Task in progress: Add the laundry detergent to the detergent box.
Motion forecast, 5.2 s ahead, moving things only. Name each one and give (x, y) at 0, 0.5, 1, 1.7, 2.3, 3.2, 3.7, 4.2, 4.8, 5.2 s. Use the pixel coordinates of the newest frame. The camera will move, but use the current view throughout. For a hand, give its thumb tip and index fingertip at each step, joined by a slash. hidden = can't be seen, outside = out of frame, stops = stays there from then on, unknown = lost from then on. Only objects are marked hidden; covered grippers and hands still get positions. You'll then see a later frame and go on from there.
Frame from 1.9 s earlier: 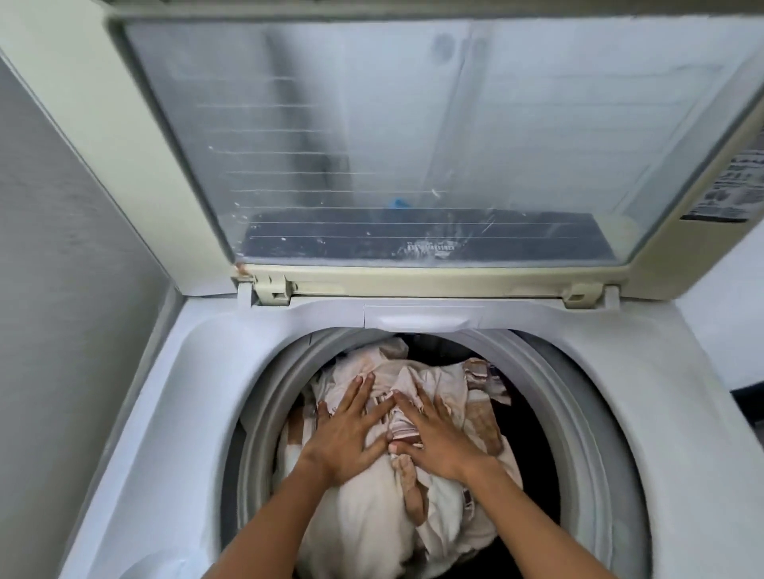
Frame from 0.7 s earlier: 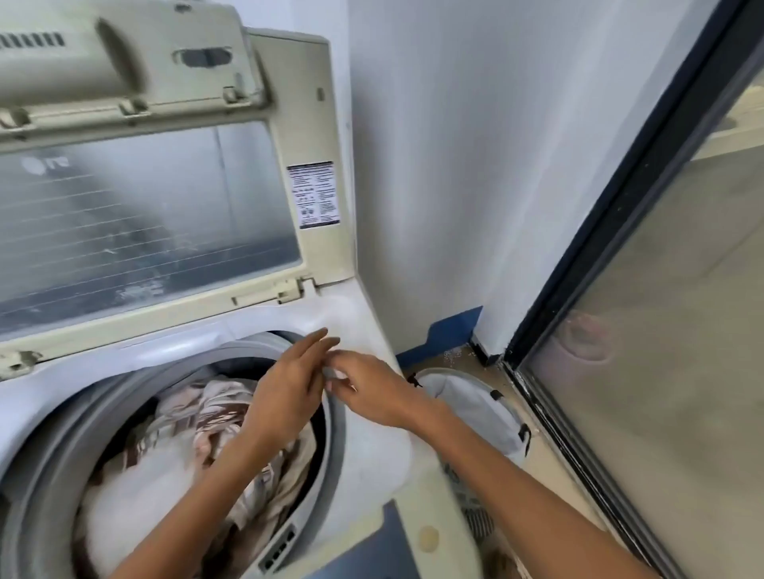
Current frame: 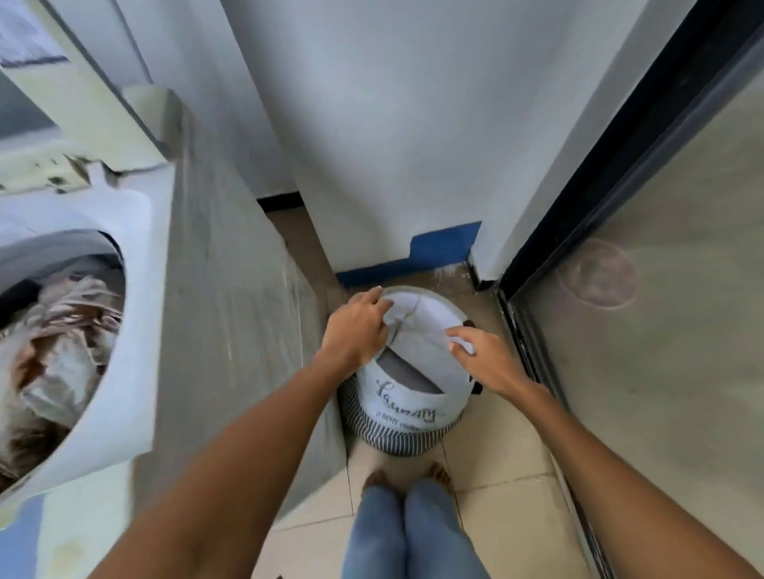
left hand: (383, 318)/(390, 298) (384, 361)/(376, 340) (357, 381)/(347, 356) (363, 420)/(341, 403) (371, 410)/(359, 383) (315, 360)/(312, 296) outside outside outside outside
right hand: (450, 345)/(444, 332) (452, 366)/(456, 355) (465, 384)/(469, 363) (433, 417)/(447, 394) (433, 410)/(445, 380) (353, 333)/(363, 278) outside outside outside outside

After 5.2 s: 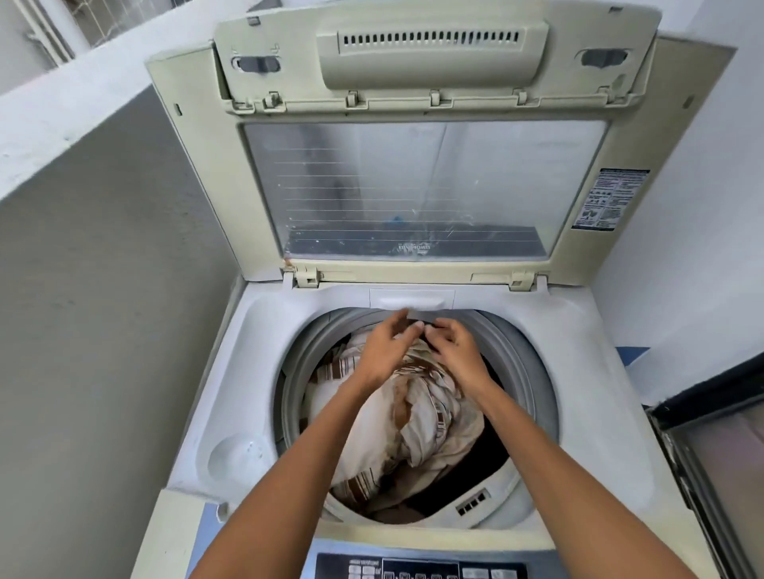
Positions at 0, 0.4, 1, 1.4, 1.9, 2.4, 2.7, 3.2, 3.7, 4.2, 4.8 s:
detergent drawer: (412, 298) (412, 297) (411, 297) (412, 300) (412, 305) (411, 315) (411, 314) (411, 314) (410, 317) (407, 337) (407, 337)
left hand: (421, 325)/(413, 311) (390, 287)/(401, 302) (395, 284)/(401, 296) (396, 288)/(392, 304) (394, 303)/(393, 314) (391, 318)/(392, 326) (392, 323)/(394, 327) (395, 324)/(399, 326) (376, 329)/(370, 336) (230, 324)/(277, 315) unknown
right hand: (425, 327)/(430, 322) (434, 286)/(420, 300) (431, 281)/(420, 292) (432, 282)/(417, 295) (431, 298)/(418, 306) (434, 317)/(421, 324) (432, 319)/(421, 324) (429, 321)/(419, 326) (427, 332)/(411, 342) (334, 314)/(319, 327) unknown

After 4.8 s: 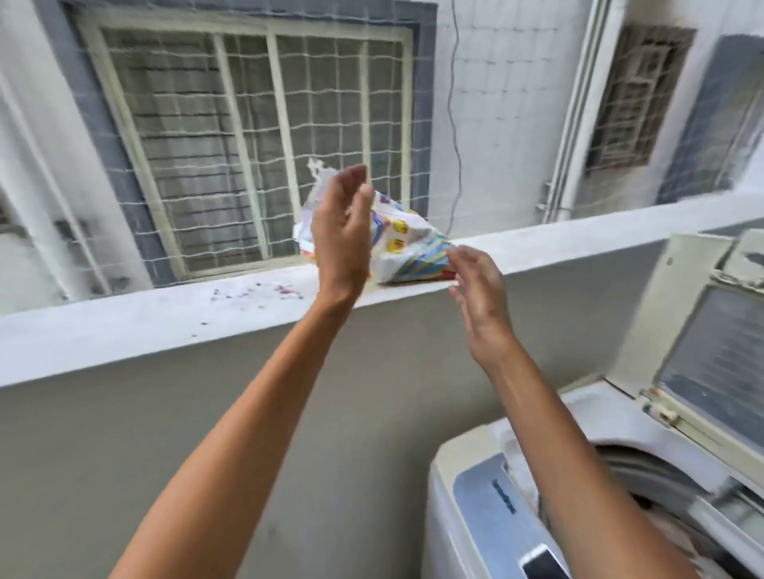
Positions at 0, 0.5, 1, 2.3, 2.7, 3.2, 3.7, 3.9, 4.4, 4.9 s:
colorful detergent bag: (384, 239) (375, 229) (414, 230) (428, 252) (416, 244) (419, 245) (416, 242) (417, 241) (418, 245) (425, 247)
small white plastic spoon: hidden hidden hidden hidden hidden hidden hidden (413, 245) (418, 240) (435, 238)
left hand: (367, 194)/(371, 181) (327, 224)/(320, 215) (375, 246)/(381, 215) (373, 292)/(369, 238) (389, 280)/(380, 234) (376, 261)/(372, 236) (374, 254)/(373, 235) (374, 255)/(376, 234) (375, 254)/(385, 245) (380, 291)/(382, 272)
right hand: (445, 246)/(446, 248) (391, 258)/(417, 231) (440, 240)/(442, 227) (461, 244)/(458, 243) (422, 233)/(414, 229) (429, 249)/(431, 234) (431, 237)/(427, 242) (420, 242)/(419, 246) (423, 234)/(420, 233) (449, 236)/(448, 232)

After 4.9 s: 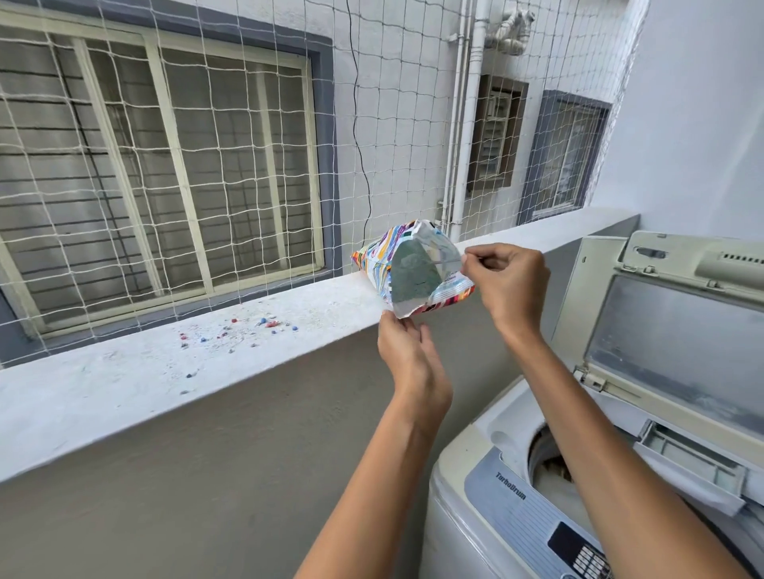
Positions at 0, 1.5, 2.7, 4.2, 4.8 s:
small white plastic spoon: (451, 258) (716, 360) (724, 466) (669, 389) (509, 299)
left hand: (401, 313)/(403, 295) (637, 365)/(664, 369) (637, 431)/(657, 439) (595, 381)/(618, 382) (457, 322)/(487, 314)
right hand: (466, 255)/(463, 251) outside outside (717, 403)/(725, 392) (571, 299)/(576, 293)

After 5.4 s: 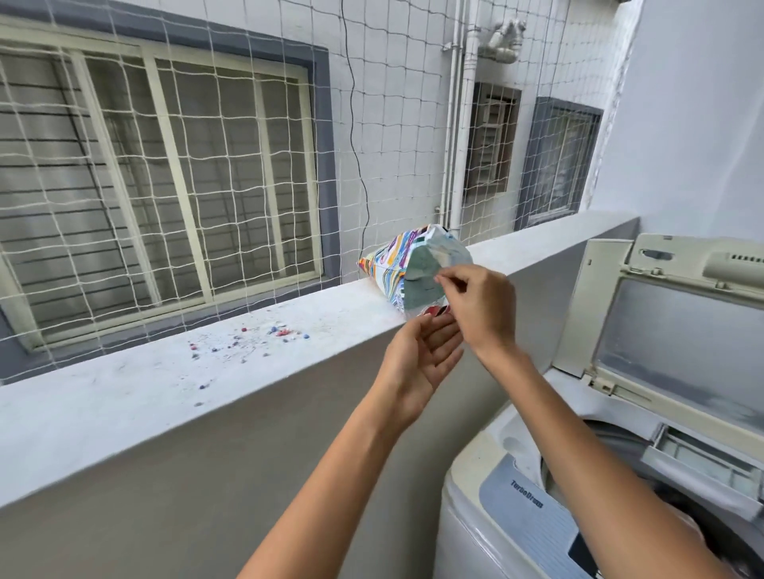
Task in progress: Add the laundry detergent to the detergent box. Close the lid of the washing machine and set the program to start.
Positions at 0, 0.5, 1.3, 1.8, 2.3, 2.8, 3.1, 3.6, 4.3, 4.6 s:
colorful detergent bag: (414, 270) (422, 271) (405, 279) (366, 271) (372, 270) (347, 278) (347, 278) (347, 278) hidden hidden
left hand: (436, 317)/(459, 316) (427, 286)/(422, 265) (378, 301)/(382, 252) (290, 277)/(308, 254) (311, 283)/(290, 249) (437, 306)/(447, 254) (554, 356)/(568, 312) (660, 479)/(680, 447) (659, 490)/(665, 462) (656, 489)/(667, 455)
right hand: (439, 273)/(439, 271) (458, 270)/(458, 258) (437, 316)/(434, 284) (332, 311)/(343, 301) (338, 318)/(338, 285) (450, 320)/(455, 287) (585, 360)/(592, 329) (730, 476)/(725, 470) (718, 517)/(719, 501) (711, 529)/(720, 496)

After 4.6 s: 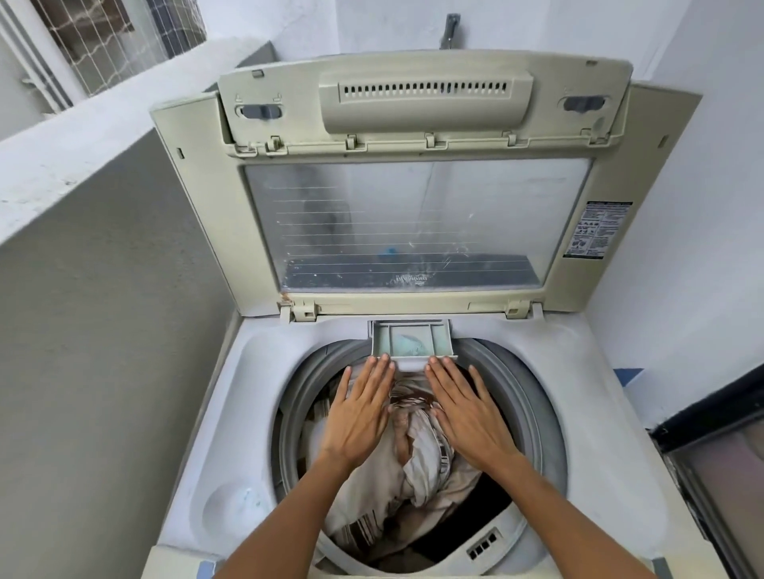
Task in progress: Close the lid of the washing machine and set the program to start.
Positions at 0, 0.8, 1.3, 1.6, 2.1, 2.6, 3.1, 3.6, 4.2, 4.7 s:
detergent drawer: (412, 343) (410, 336) (410, 332) stops
left hand: (388, 398)/(385, 356) (388, 383)/(387, 341) (384, 368)/(385, 328) (379, 366)/(386, 326) (364, 362)/(386, 323) (366, 363)/(384, 320) (365, 364)/(385, 323) (394, 375)/(391, 325) (396, 318)/(382, 267) (413, 169)/(394, 93)
right hand: (435, 404)/(431, 365) (433, 386)/(430, 347) (429, 375)/(428, 336) (428, 372)/(427, 333) (429, 368)/(426, 330) (428, 366)/(425, 331) (431, 370)/(425, 333) (420, 372)/(429, 324) (413, 326)/(422, 274) (423, 179)/(440, 105)

